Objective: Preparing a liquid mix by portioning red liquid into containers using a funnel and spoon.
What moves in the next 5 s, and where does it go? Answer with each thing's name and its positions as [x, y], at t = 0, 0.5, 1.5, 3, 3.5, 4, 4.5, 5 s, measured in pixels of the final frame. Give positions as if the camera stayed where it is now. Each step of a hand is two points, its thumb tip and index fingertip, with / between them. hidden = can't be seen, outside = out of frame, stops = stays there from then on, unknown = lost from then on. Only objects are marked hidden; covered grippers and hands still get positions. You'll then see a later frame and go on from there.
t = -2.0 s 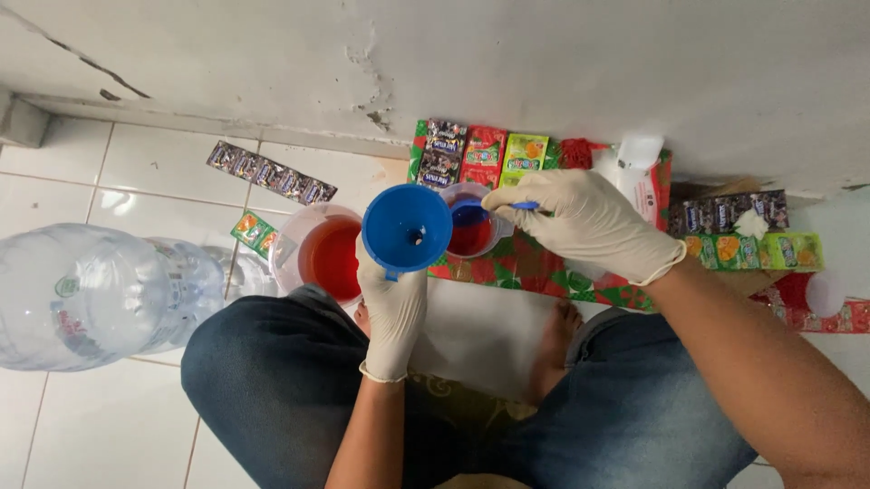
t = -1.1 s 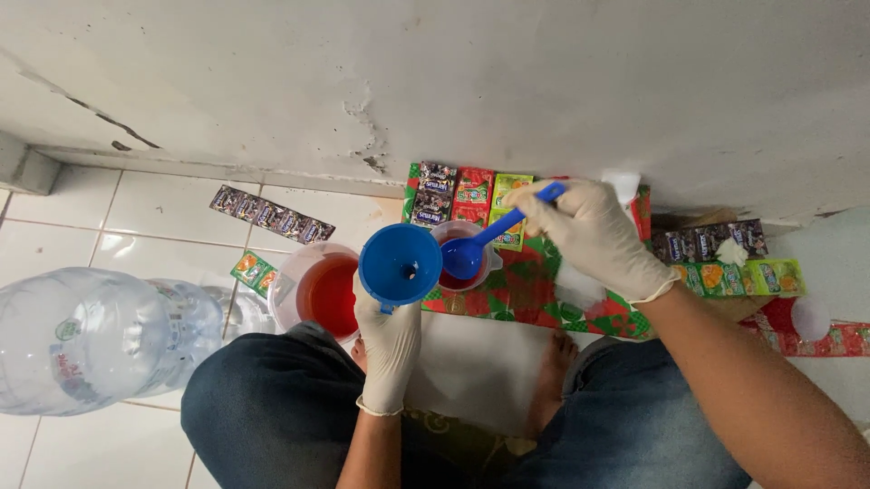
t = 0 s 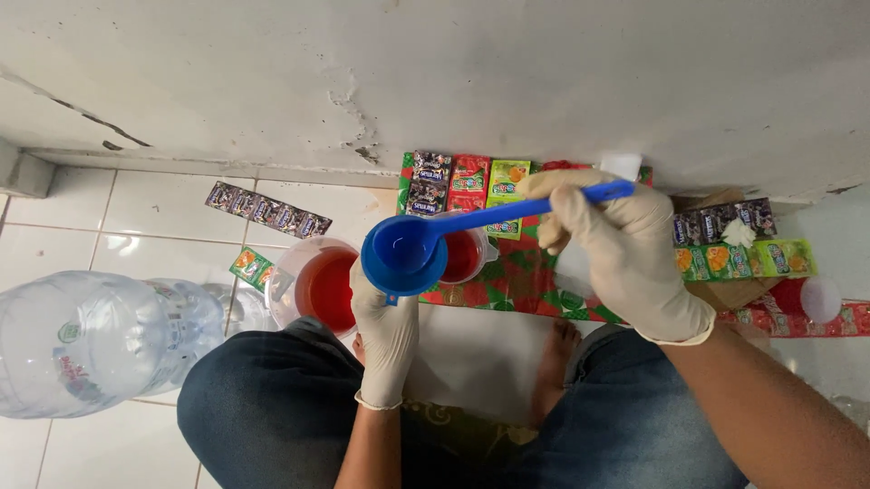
blue plastic ladle: [500, 213] [475, 241] [516, 176] [473, 242] [473, 226] [476, 240] stops
right hand: [560, 197]/[534, 193] [531, 258]/[517, 242] [593, 173]/[566, 158] [490, 238]/[475, 236] [489, 228]/[476, 225] [492, 234]/[478, 235] [489, 246]/[470, 241] [488, 244]/[467, 236]

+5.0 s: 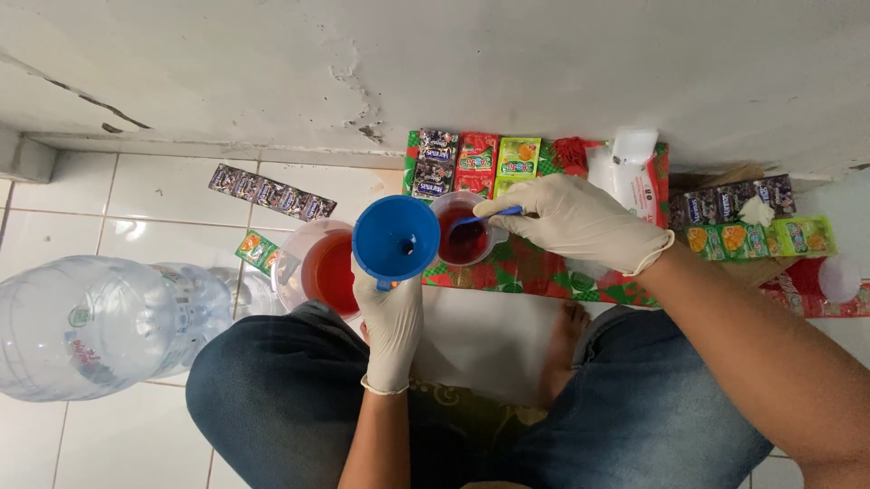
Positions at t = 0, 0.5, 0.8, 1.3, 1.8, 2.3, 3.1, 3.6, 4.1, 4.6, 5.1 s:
blue plastic ladle: [480, 219] [474, 217] [474, 223] [481, 220] [474, 218] [480, 223] [481, 215] [501, 193] [565, 151] [578, 158] [508, 214]
left hand: [424, 256]/[394, 236] [426, 256]/[394, 236] [426, 257]/[395, 237] [425, 256]/[394, 236] [426, 256]/[396, 237] [426, 256]/[394, 236] [425, 257]/[396, 235] [426, 257]/[400, 237] [430, 258]/[398, 235] [434, 258]/[406, 238] [433, 260]/[419, 253]
right hand: [498, 227]/[476, 219] [492, 230]/[468, 218] [498, 231]/[471, 219] [499, 225]/[481, 220] [492, 229]/[468, 219] [503, 227]/[476, 220] [499, 225]/[481, 220] [522, 186]/[502, 180] [620, 118]/[598, 116] [679, 138]/[651, 127] [581, 220]/[554, 197]

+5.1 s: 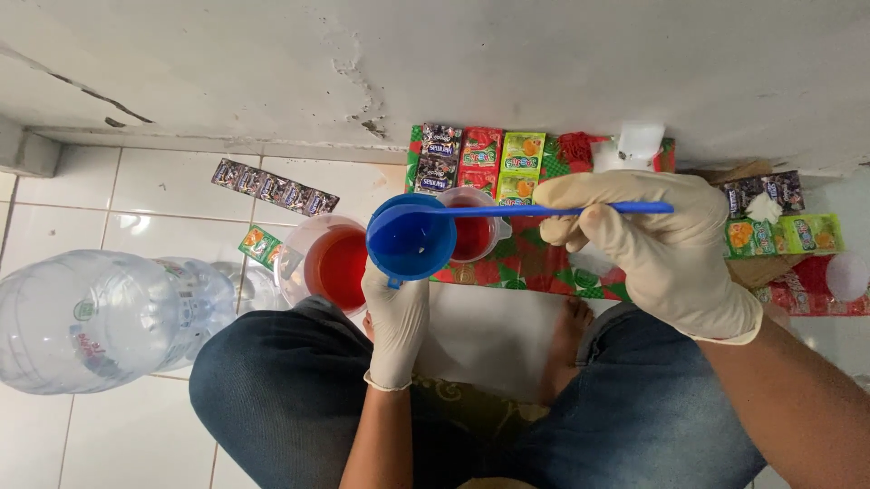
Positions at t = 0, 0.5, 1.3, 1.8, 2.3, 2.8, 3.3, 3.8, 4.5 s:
blue plastic ladle: [510, 211] [516, 201] [499, 203] [480, 217] [483, 203] [484, 213] [489, 215] [489, 216] [529, 177]
left hand: [433, 256]/[419, 249] [428, 254]/[416, 249] [420, 246]/[397, 233] [427, 251]/[403, 234] [416, 241]/[393, 225] [427, 242]/[410, 249] [443, 259]/[422, 240] [446, 263]/[430, 245] [444, 264]/[420, 241]
right hand: [585, 217]/[557, 193] [612, 201]/[573, 183] [527, 176]/[510, 177] [501, 211]/[483, 209] [504, 204]/[486, 199] [503, 212]/[483, 203] [508, 227]/[490, 215] [509, 227]/[490, 216] [573, 154]/[555, 148]

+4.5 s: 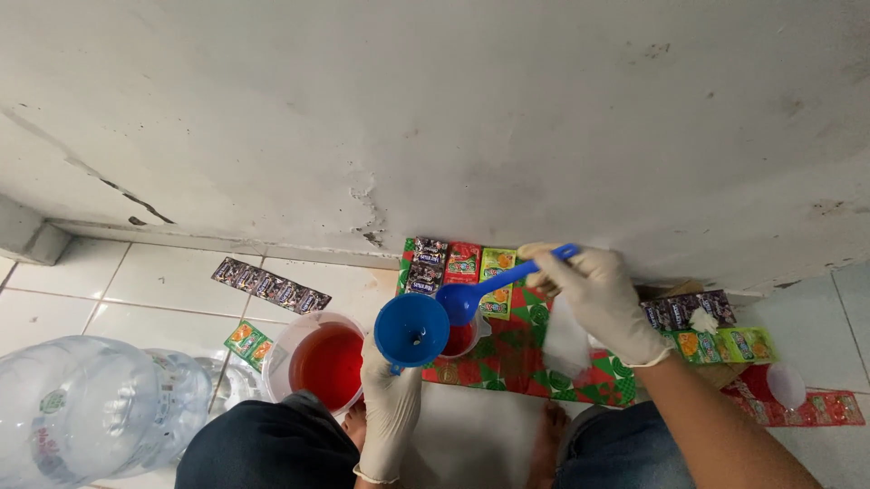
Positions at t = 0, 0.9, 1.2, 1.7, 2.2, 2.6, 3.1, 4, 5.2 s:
blue plastic ladle: [503, 278] [493, 294] [484, 300] [480, 310] [482, 308] [485, 312] [514, 260] [477, 310] [476, 312]
right hand: [537, 262]/[522, 256] [555, 283]/[533, 270] [540, 298]/[516, 285] [538, 323]/[517, 307] [539, 321]/[514, 309] [541, 320]/[512, 313] [590, 256]/[556, 252] [492, 303]/[479, 307] [490, 311]/[478, 308]

